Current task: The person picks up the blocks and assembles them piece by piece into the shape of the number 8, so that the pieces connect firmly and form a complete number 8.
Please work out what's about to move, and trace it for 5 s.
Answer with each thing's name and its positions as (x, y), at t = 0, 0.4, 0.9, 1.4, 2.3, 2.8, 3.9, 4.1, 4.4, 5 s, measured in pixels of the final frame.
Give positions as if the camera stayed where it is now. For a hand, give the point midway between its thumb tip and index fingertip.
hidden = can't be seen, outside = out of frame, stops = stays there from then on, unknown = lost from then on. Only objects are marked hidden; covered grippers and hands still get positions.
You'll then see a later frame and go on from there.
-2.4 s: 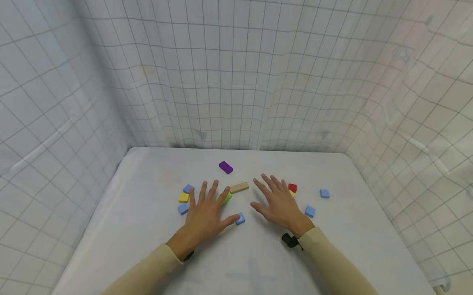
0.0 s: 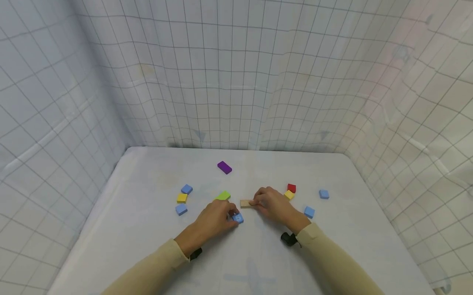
light blue square block: (238, 218) (238, 216) (237, 209) (234, 202) stops
left hand: (230, 220) (230, 216) (229, 208) (227, 202) (229, 199) (230, 199) (230, 196) (228, 194) (220, 193) (197, 197)

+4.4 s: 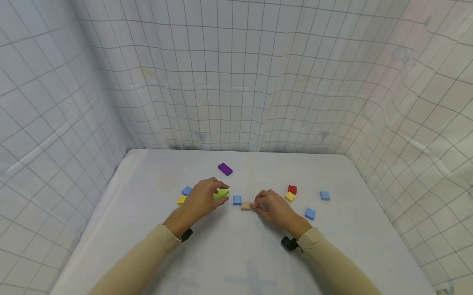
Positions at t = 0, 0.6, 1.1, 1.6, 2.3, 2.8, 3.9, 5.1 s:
light blue square block: (182, 210) (182, 210) (182, 210) (182, 211) (182, 211) (184, 213) (201, 215) (227, 214)
left hand: (220, 194) (197, 198) (183, 205) (177, 212) (176, 213) (179, 214) (196, 216) (222, 216)

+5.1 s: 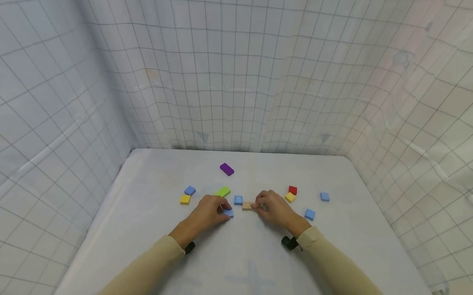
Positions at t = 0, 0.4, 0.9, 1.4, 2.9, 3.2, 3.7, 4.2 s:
light blue square block: (228, 213) (231, 213) (234, 213) (237, 213) stops
left hand: (223, 215) (226, 214) (229, 214) stops
right hand: (246, 210) (245, 210) (245, 209) (246, 210) (246, 206) (246, 206) (247, 207) (256, 205)

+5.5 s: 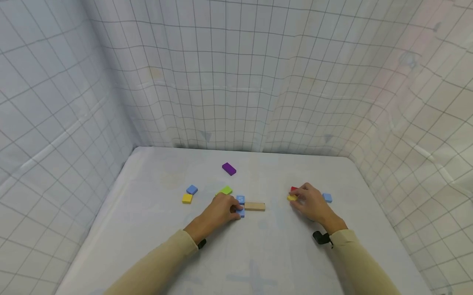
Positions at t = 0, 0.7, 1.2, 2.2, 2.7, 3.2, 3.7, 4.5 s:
yellow square block: (291, 197) (290, 199) (289, 199) (287, 200) (285, 201) (282, 202) (279, 201) (274, 202)
right hand: (283, 199) (283, 200) (283, 200) (280, 202) (278, 204) (276, 204) (273, 203) (265, 204)

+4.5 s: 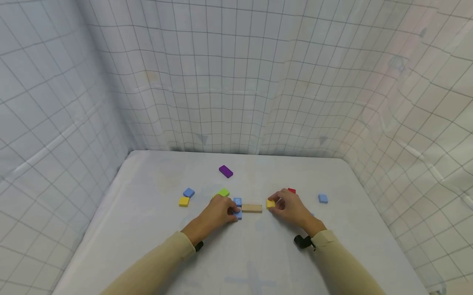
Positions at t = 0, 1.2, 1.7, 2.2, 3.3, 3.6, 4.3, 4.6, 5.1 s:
right hand: (262, 206) (258, 204) (257, 205) (257, 204) (264, 202) (268, 199) (277, 193) (280, 192) (282, 193)

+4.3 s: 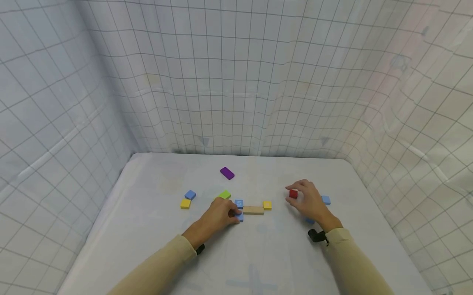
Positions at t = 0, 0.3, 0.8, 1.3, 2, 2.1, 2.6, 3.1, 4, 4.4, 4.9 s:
red square block: (293, 193) (293, 193) (293, 193) (293, 194) (292, 195) (291, 195) (290, 197) (287, 201) (283, 207) (281, 210) (278, 213)
right hand: (279, 194) (282, 194) (284, 195) (285, 195) (285, 196) (285, 197) (283, 200) (281, 202) (276, 209) (275, 212) (272, 215)

